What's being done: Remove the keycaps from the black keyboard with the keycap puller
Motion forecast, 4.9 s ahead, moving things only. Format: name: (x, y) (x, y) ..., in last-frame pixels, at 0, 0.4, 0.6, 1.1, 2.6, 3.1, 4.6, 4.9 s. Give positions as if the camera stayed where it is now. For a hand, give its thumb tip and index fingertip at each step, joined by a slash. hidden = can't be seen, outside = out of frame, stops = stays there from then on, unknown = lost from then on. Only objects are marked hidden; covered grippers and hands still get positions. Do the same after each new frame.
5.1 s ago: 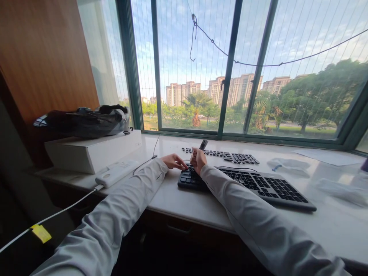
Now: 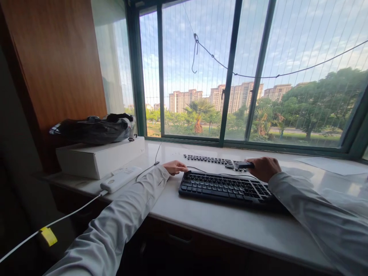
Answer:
black keycap puller: (246, 166) (258, 173) (264, 171) (255, 172) (253, 171) (257, 171) (285, 155) (278, 159)
left hand: (188, 171)/(186, 173) (188, 164)/(185, 172) (189, 166)/(186, 171) (188, 173)/(187, 173) (185, 159)/(185, 158) (186, 159)/(185, 158) (194, 165)/(190, 170) (223, 167)/(218, 169)
right hand: (247, 165)/(246, 162) (258, 171)/(257, 168) (260, 167)/(259, 164) (254, 170)/(251, 166) (258, 172)/(251, 167) (261, 171)/(255, 166) (266, 152)/(275, 163) (260, 156)/(270, 167)

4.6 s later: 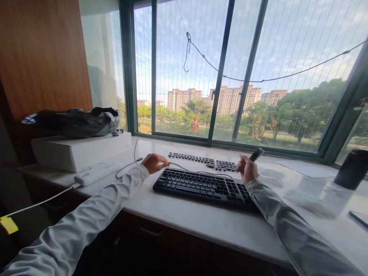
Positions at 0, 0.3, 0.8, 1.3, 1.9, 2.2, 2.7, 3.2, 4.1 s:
black keycap puller: (254, 156) (248, 160) (236, 163) (232, 165) (226, 163) (226, 166) (226, 167) (239, 160) (221, 179)
small black keycap: hidden hidden (215, 186) (215, 186) hidden hidden hidden hidden (213, 176)
left hand: (171, 162)/(168, 167) (198, 165)/(195, 167) (215, 185)/(213, 184) (215, 187)/(214, 185) (214, 184)/(212, 184) (215, 185)/(210, 186) (215, 185)/(210, 185) (214, 177)/(210, 177) (213, 178)/(213, 176)
right hand: (239, 153)/(245, 164) (233, 157)/(240, 167) (222, 161)/(230, 171) (218, 163)/(226, 173) (214, 163)/(221, 172) (214, 166)/(221, 176) (213, 170)/(220, 178) (227, 160)/(232, 170) (219, 179)/(215, 175)

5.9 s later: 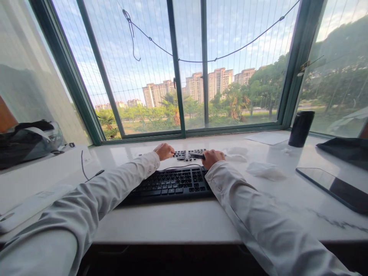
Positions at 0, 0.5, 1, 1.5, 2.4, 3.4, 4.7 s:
black keycap puller: (198, 156) (197, 157) (197, 156) (197, 156) (197, 156) (198, 155) (189, 146)
left hand: (174, 154)/(175, 154) (176, 157)/(177, 157) (176, 157)/(177, 157) (179, 159)/(182, 159) (180, 159)/(183, 159) (179, 155)/(179, 155) (171, 181)/(174, 178)
right hand: (204, 159)/(205, 159) (203, 159)/(204, 159) (203, 159)/(204, 160) (202, 159)/(203, 159) (203, 159)/(203, 159) (204, 157)/(204, 157) (181, 143)/(186, 156)

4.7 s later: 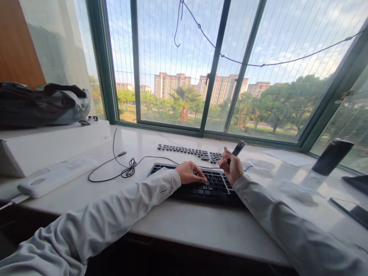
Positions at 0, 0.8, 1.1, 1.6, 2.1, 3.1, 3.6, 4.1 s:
black keycap puller: (236, 151) (224, 157) (222, 156) (222, 160) (223, 161) (222, 163) (209, 167) (211, 167)
small black keycap: (208, 183) (208, 183) (208, 183) hidden hidden hidden (200, 163) (203, 162)
left hand: (208, 182)/(207, 179) (208, 181)/(205, 179) (208, 181)/(205, 180) (208, 183)/(203, 181) (208, 182)/(204, 180) (208, 176)/(203, 176) (203, 163)/(201, 163) (205, 163)/(204, 161)
right hand: (227, 145)/(228, 160) (213, 153)/(218, 167) (210, 154)/(217, 168) (206, 164)/(217, 174) (208, 164)/(218, 175) (208, 160)/(215, 173) (209, 169)/(205, 165) (209, 168)/(206, 166)

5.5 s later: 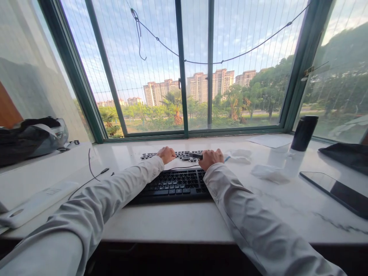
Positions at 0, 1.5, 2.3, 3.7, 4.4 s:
black keycap puller: (196, 156) (193, 154) (183, 157) stops
left hand: (175, 157)/(176, 157) (174, 165)/(173, 167) (173, 181)/(175, 179) stops
right hand: (202, 159)/(204, 160) (197, 155)/(199, 158) (173, 155)/(179, 167) stops

